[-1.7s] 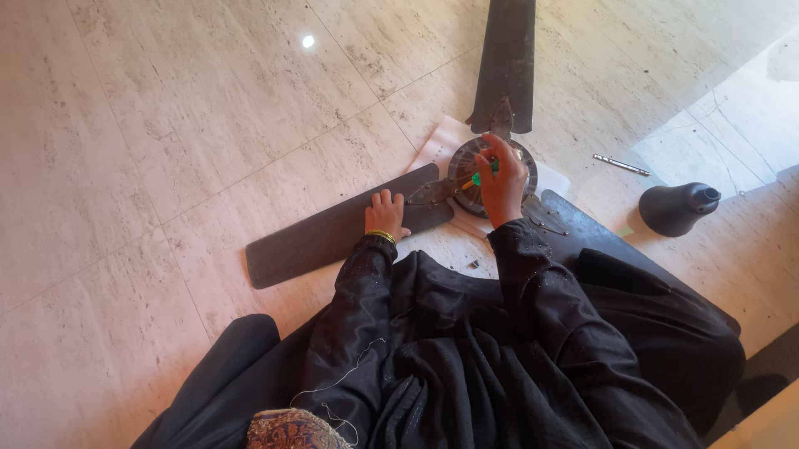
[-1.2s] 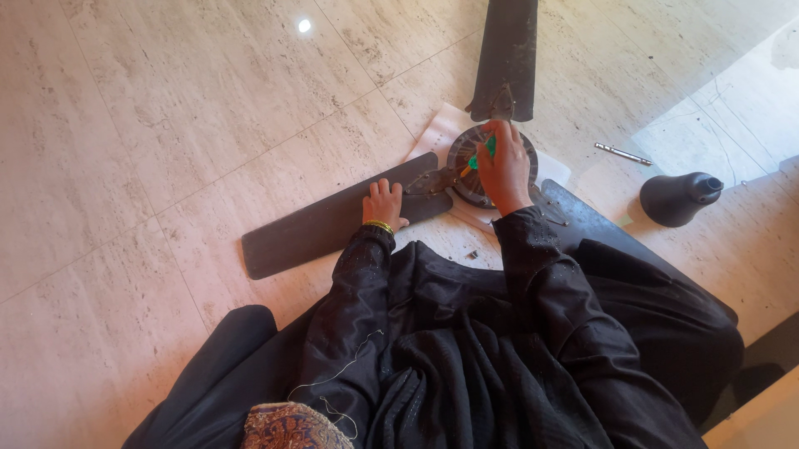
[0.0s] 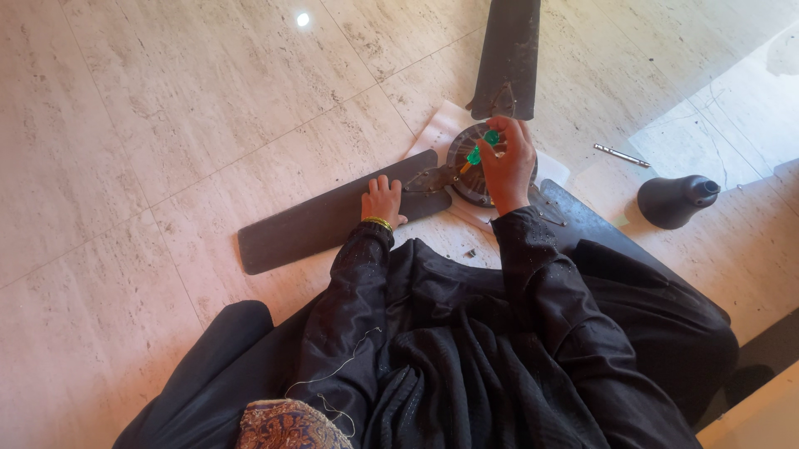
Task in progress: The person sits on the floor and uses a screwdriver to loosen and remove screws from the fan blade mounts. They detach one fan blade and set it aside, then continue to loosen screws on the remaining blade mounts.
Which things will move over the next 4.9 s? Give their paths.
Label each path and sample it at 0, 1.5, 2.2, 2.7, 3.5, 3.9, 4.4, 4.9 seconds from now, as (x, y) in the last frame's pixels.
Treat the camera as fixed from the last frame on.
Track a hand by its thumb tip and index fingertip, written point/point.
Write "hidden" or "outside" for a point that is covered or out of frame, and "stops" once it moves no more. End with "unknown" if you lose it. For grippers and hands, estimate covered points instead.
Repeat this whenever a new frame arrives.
right hand: (481, 142)/(489, 128) (480, 144)/(490, 118) (481, 144)/(492, 118) (475, 145)/(482, 122) (483, 139)/(478, 120) (474, 143)/(478, 129) (481, 140)/(485, 126) (496, 135)/(495, 120)

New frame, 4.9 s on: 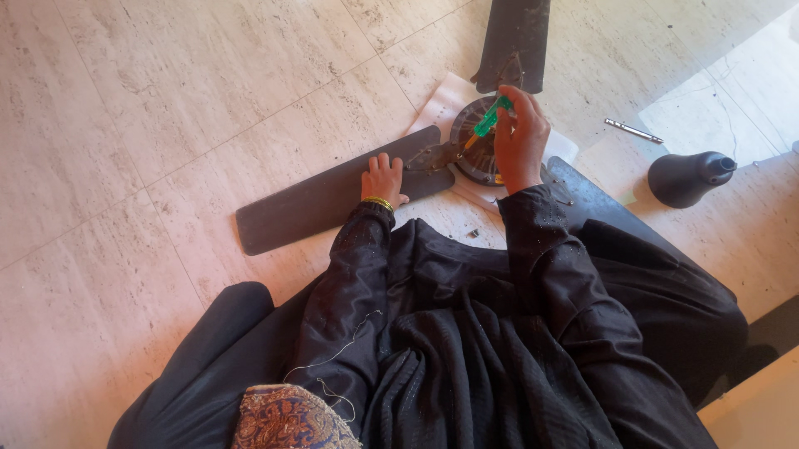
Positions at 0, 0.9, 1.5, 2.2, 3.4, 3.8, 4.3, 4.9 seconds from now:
right hand: (501, 107)/(501, 90) (481, 114)/(490, 109) (490, 115)/(493, 95) (478, 114)/(490, 99) (500, 109)/(492, 89) (493, 103)/(500, 83) (473, 114)/(483, 97) (481, 112)/(484, 106)

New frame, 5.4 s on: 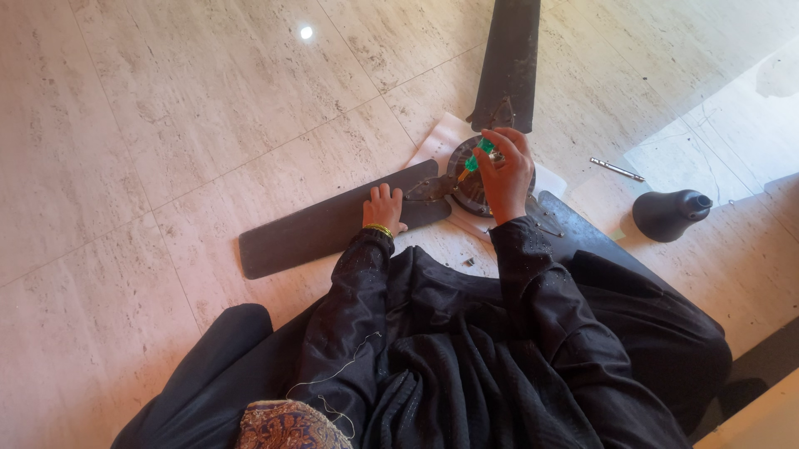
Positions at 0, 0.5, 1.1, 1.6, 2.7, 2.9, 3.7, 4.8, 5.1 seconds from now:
right hand: (479, 152)/(485, 135) (494, 147)/(496, 132) (489, 150)/(498, 139) (488, 149)/(495, 139) (483, 151)/(489, 141) (480, 153)/(487, 142) (485, 152)/(494, 144) (471, 157)/(474, 148) (484, 150)/(482, 135)

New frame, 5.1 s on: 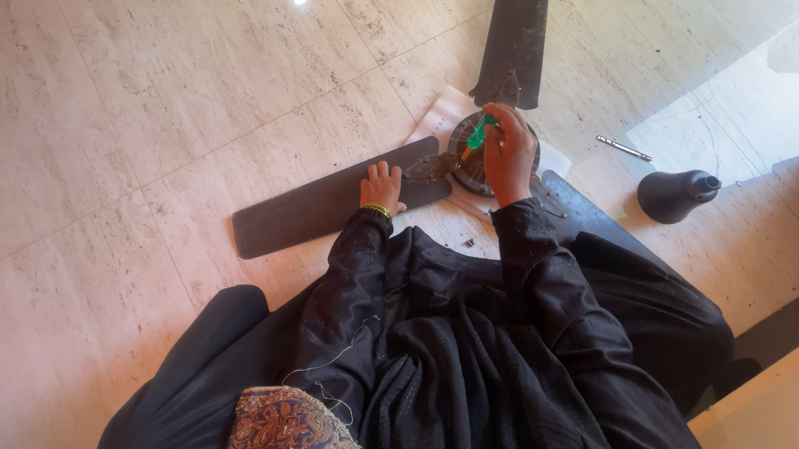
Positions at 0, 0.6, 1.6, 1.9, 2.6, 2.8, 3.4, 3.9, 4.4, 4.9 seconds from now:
right hand: (488, 125)/(486, 108) (495, 121)/(498, 104) (481, 128)/(492, 118) (489, 126)/(497, 113) (489, 127)/(495, 116) (487, 128)/(493, 117) (480, 130)/(487, 122) (475, 129)/(482, 121) (500, 126)/(511, 116) (501, 126)/(511, 108)

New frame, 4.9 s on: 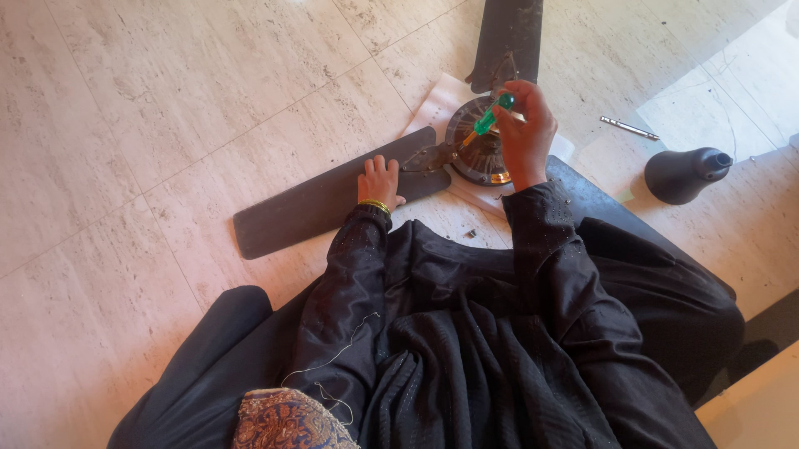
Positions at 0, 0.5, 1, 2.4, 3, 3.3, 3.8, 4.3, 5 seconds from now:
green-handled screwdriver: (482, 126) (471, 131) (467, 132) (485, 166) (482, 173) (479, 173) (477, 176) (489, 176) (480, 137)
small metal screw: (454, 155) (454, 156) (456, 156) (474, 200) (471, 211) (467, 206) (462, 209) (475, 209) (493, 234)
right hand: (498, 110)/(508, 90) (482, 122)/(473, 104) (477, 123)/(465, 111) (495, 148)/(480, 137) (490, 156)/(476, 144) (490, 157)/(477, 147) (487, 157)/(478, 147) (496, 158)/(487, 145) (493, 126)/(490, 113)

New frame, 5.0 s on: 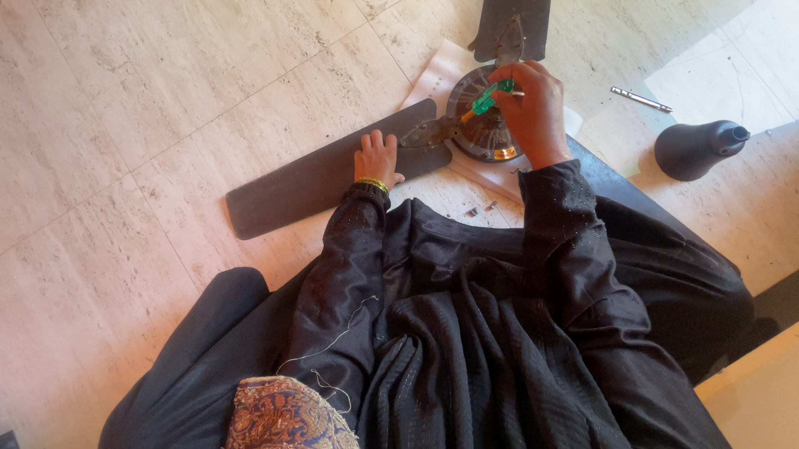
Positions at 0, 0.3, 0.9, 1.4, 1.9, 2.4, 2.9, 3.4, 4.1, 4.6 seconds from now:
green-handled screwdriver: (482, 105) (474, 101) (476, 101) (472, 103) (468, 105) (477, 103) (474, 102) (468, 103) (464, 86) (476, 92)
right hand: (496, 93)/(493, 77) (487, 91)/(489, 75) (482, 89)/(496, 78) (474, 89)/(486, 78) (472, 102)/(471, 86) (480, 86)/(497, 78) (477, 86)/(494, 79) (469, 91)/(484, 78) (459, 62)/(477, 53) (482, 72)/(493, 59)

